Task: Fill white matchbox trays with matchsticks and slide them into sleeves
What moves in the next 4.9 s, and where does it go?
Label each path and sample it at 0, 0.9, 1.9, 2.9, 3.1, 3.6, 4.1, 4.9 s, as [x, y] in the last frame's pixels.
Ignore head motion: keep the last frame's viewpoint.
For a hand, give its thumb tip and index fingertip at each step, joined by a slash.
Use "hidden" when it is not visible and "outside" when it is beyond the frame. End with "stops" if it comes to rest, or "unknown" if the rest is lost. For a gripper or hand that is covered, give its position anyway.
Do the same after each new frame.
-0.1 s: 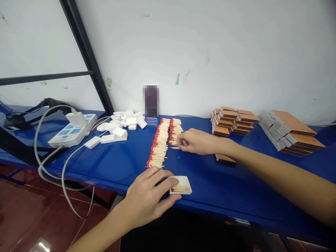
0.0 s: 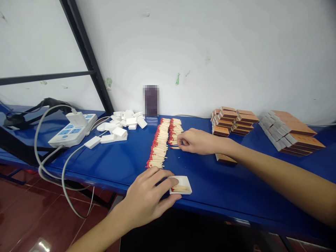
right hand: [184, 147]/[184, 150] [184, 150]/[185, 152] [181, 146]/[183, 150] [180, 144]/[182, 147] [180, 144]/[182, 148] [179, 149]/[182, 153] [177, 142]/[181, 147] [180, 146]/[182, 149]

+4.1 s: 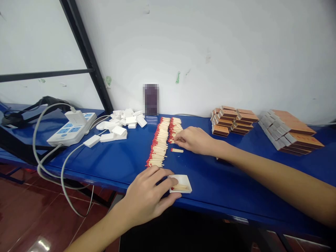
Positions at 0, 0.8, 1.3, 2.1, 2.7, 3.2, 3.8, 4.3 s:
right hand: [177, 141]/[181, 146] [179, 145]/[181, 148] [180, 147]/[182, 150] [180, 143]/[181, 147] [178, 140]/[179, 144] [177, 141]/[177, 144] [179, 143]/[184, 148] [180, 145]/[180, 147]

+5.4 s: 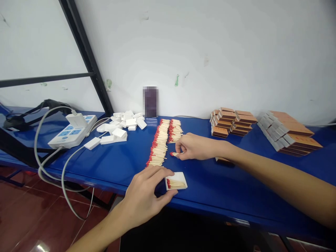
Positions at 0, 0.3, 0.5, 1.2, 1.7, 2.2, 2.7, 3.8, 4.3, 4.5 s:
white matchbox tray: [176, 181] [175, 181] [175, 180] [174, 180] [176, 183] [177, 185] [179, 187] [180, 189] stops
small bunch of red-tipped matchsticks: [176, 155] [177, 156] [177, 156] [173, 178] [176, 180] [177, 183] hidden hidden hidden hidden
left hand: [174, 189]/[174, 176] [173, 189]/[171, 176] [172, 188]/[171, 173] [173, 188]/[173, 176] [176, 191]/[176, 179] [178, 194]/[177, 184] [177, 197]/[178, 183] [178, 199]/[178, 189] stops
right hand: [179, 157]/[182, 157] [181, 159]/[182, 158] [181, 160]/[182, 160] [179, 183]/[178, 184] [179, 180]/[182, 180] [183, 180]/[187, 183] [183, 152]/[189, 154] [177, 144]/[177, 146] [177, 149]/[177, 151] [176, 145]/[175, 146]

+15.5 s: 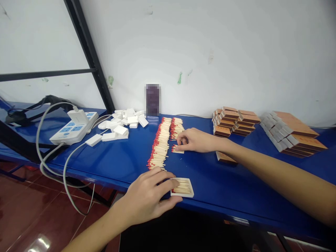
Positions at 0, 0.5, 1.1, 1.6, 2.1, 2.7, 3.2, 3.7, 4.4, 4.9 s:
white matchbox tray: [182, 187] [182, 187] [180, 185] [179, 185] [179, 185] [176, 178] [176, 180] [178, 179] [180, 183] [180, 182]
small bunch of red-tipped matchsticks: [177, 149] [177, 149] [178, 155] [178, 156] [178, 155] [179, 163] [174, 178] [177, 180] stops
left hand: [180, 197]/[179, 188] [180, 197]/[179, 187] [178, 195]/[180, 178] [177, 195]/[179, 178] [178, 195]/[179, 180] [173, 188]/[174, 170] [175, 188]/[174, 177] [177, 189]/[180, 176] [175, 191]/[183, 182] [176, 190]/[180, 176]
right hand: [175, 149]/[183, 149] [175, 155]/[182, 150] [182, 159]/[183, 156] [183, 161]/[185, 157] [185, 159]/[185, 158] [186, 168]/[187, 167] [180, 182]/[180, 182] [190, 174]/[190, 177] [187, 158]/[188, 156] [184, 156]/[188, 160]

